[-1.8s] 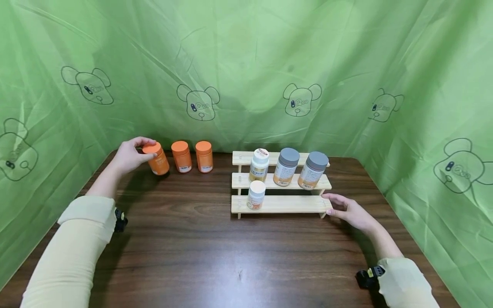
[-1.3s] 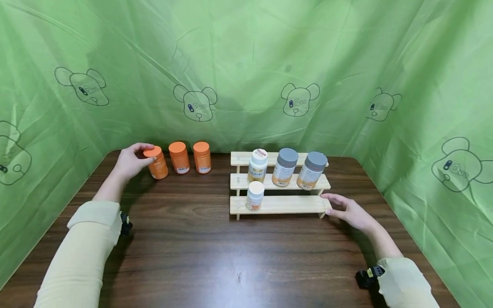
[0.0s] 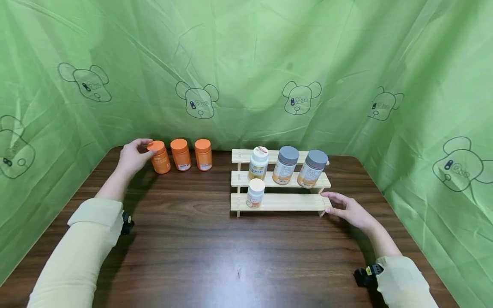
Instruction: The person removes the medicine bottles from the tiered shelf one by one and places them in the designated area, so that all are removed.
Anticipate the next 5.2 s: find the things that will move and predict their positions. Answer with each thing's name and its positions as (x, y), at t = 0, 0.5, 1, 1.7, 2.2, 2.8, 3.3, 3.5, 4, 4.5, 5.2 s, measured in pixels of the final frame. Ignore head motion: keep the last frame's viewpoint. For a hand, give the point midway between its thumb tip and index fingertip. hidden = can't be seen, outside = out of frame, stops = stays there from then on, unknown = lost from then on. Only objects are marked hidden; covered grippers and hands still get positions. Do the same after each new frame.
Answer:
white bottle with yellow label: (259, 163) (259, 163) (259, 163) (259, 163) (259, 163) (259, 163) (259, 163) (259, 164) (259, 164) (257, 161) (239, 161)
left hand: (150, 144) (148, 145) (158, 138) (188, 135) (218, 135) (251, 141) (262, 147) (263, 150) (263, 154) (260, 149) (240, 147)

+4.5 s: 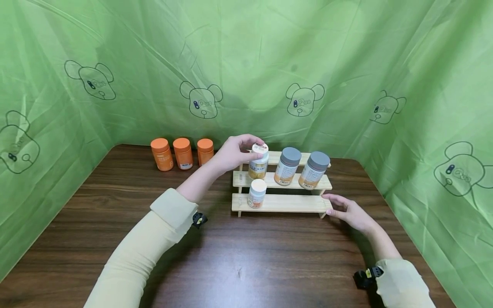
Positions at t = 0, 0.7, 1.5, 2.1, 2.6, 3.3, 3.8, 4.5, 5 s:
white bottle with yellow label: (259, 162) (241, 161) (217, 168) (208, 171) stops
left hand: (262, 150) (243, 147) (217, 155) (208, 159) (203, 162) (204, 163) (207, 159) (229, 150) (250, 146)

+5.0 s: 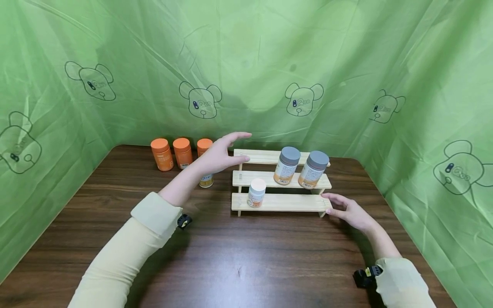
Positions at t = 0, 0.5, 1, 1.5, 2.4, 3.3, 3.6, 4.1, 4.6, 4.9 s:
gray-capped medicine bottle: (287, 166) (287, 166) (287, 166) (287, 166) (287, 167) (281, 162) (276, 160) (268, 155) (254, 150) (244, 148)
left hand: (249, 145) (273, 142) (290, 143) (296, 150) (294, 156) (288, 151) (284, 150) (275, 143) (259, 137) (250, 134)

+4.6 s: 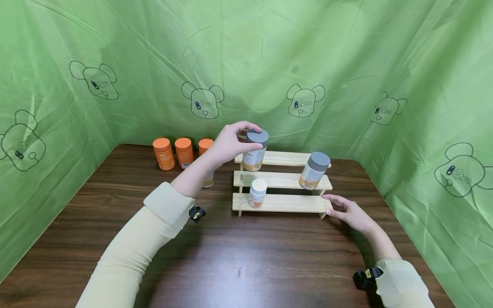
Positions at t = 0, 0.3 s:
gray-capped medicine bottle: (255, 151) (245, 148)

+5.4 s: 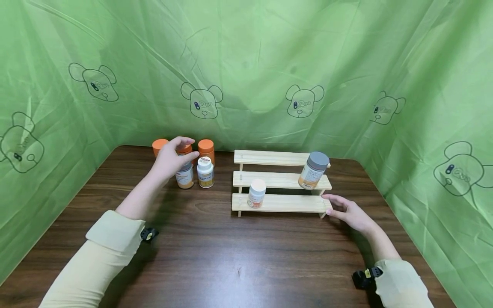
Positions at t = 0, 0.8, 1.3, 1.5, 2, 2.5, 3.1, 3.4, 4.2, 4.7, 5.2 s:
left hand: (193, 147) (224, 132) (257, 129) (270, 132) (296, 138) (315, 149) (325, 160) (327, 161) (323, 161) (323, 161) (321, 157)

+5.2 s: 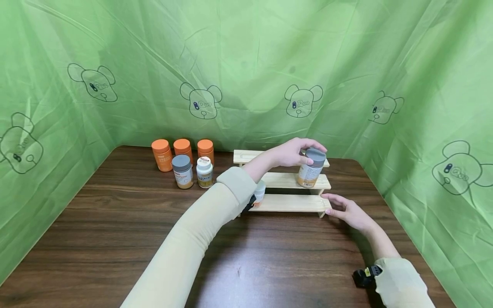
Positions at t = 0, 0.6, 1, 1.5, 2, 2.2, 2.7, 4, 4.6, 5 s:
gray-capped medicine bottle: (310, 168) (301, 162) (295, 161) (288, 157) (279, 154) (275, 155) (263, 156) (210, 155) (183, 156) (167, 157)
left hand: (320, 157) (311, 152) (305, 150) (295, 141) (286, 138) (282, 137) (269, 138) (210, 139) (179, 140) (161, 142)

